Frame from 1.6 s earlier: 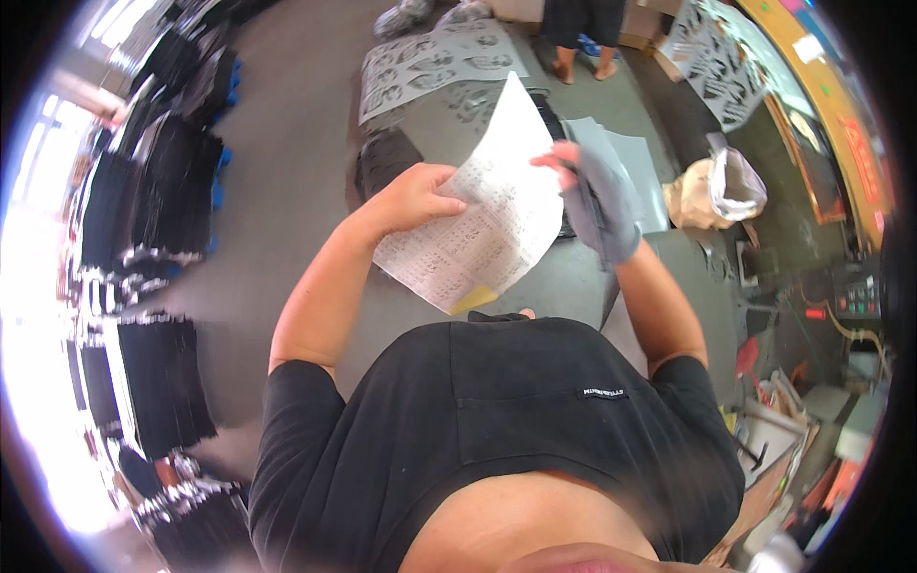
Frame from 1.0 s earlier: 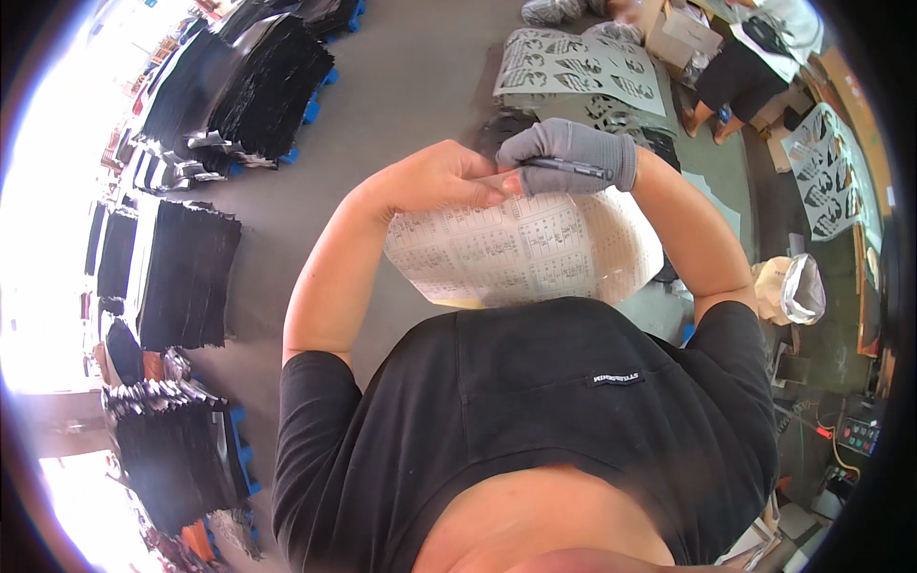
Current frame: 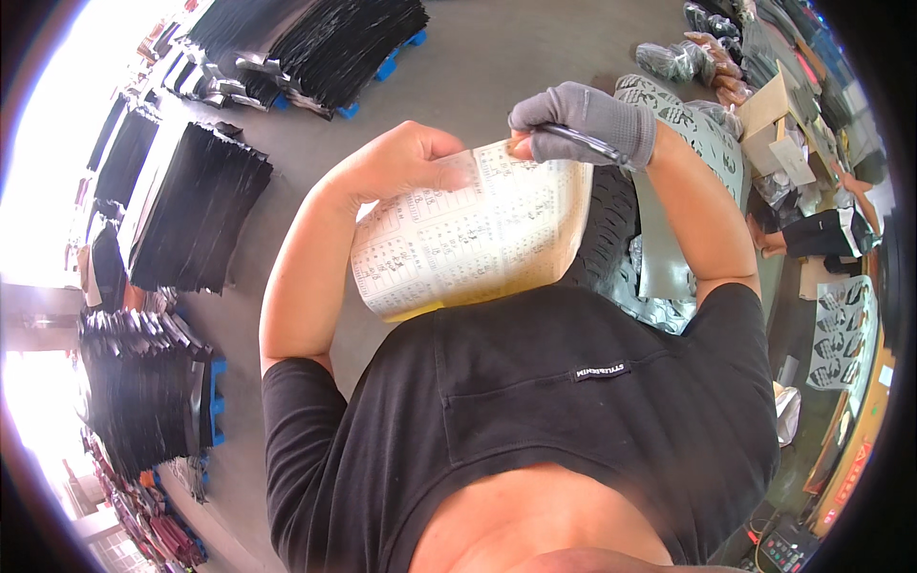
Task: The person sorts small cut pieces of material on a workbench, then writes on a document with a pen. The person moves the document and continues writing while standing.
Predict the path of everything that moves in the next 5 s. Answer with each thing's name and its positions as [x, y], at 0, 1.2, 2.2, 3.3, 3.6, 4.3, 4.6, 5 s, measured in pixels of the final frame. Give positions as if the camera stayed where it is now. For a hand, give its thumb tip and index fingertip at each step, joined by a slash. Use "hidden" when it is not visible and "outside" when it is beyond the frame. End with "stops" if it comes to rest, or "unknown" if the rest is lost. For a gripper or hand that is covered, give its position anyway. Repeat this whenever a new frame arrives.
white printed form: [476, 229] outside outside outside outside [729, 1] [749, 20] [767, 42]
black pen: [576, 139] outside outside [737, 9] outside [745, 8] [767, 31] [779, 46]
left hand: [467, 187]/[465, 178] outside outside outside outside outside [727, 1]/[727, 7] [750, 29]/[752, 35]
right hand: [516, 155]/[529, 153] outside outside outside/[724, 1] outside [746, 13]/[746, 18] [766, 32]/[767, 36] [780, 48]/[780, 51]

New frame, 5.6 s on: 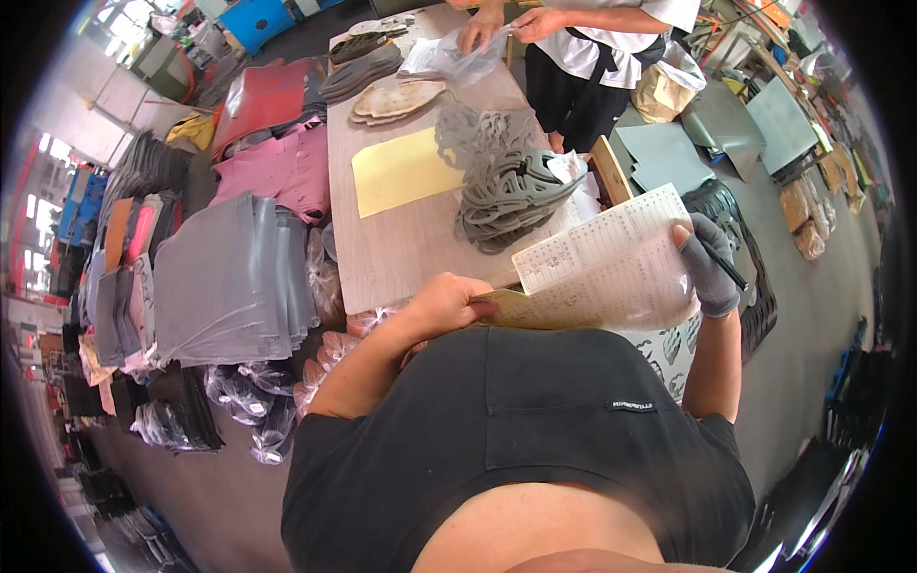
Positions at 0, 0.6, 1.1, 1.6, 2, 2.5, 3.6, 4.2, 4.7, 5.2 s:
white printed form: [585, 279] [472, 238] [405, 235] [399, 268] stops
black pen: [719, 262] [597, 185] hidden hidden hidden hidden hidden hidden hidden hidden
left hand: [494, 312]/[493, 307] [386, 271]/[389, 260] [342, 247]/[337, 238] [345, 262]/[333, 240] [385, 274]/[375, 257] [381, 270]/[374, 255] [379, 270]/[372, 253] [379, 269]/[372, 254] [380, 282]/[370, 267] [380, 282]/[368, 267]
right hand: [677, 232]/[669, 231] [548, 166]/[549, 168] [450, 187]/[451, 190] [443, 207]/[447, 204] [451, 208]/[458, 214] [452, 219]/[458, 224] [462, 244]/[461, 241] [461, 250]/[468, 252] [458, 244]/[466, 247] [463, 258]/[470, 261]

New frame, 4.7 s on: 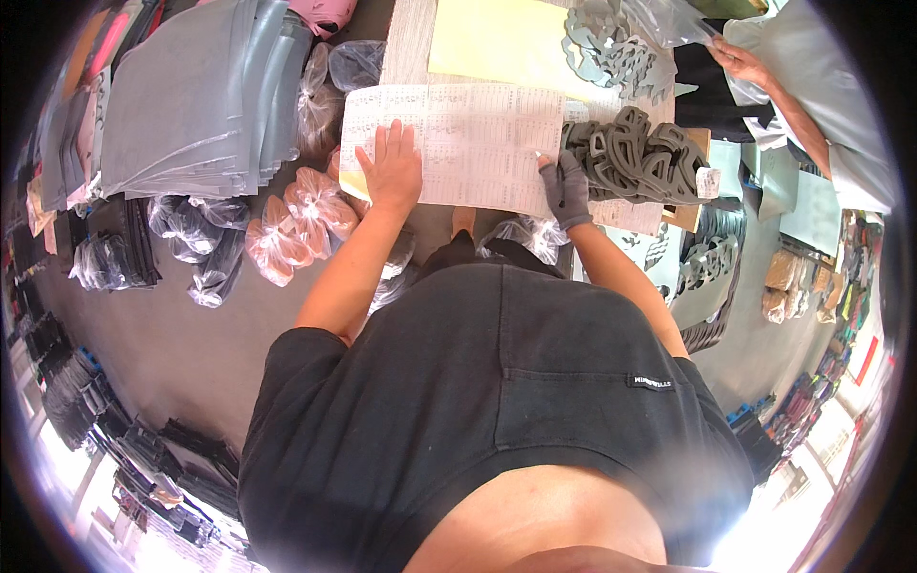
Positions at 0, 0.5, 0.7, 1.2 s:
right hand: [540, 160]/[546, 166] [537, 177]/[542, 183] [537, 178]/[541, 184] [543, 184]/[549, 189]

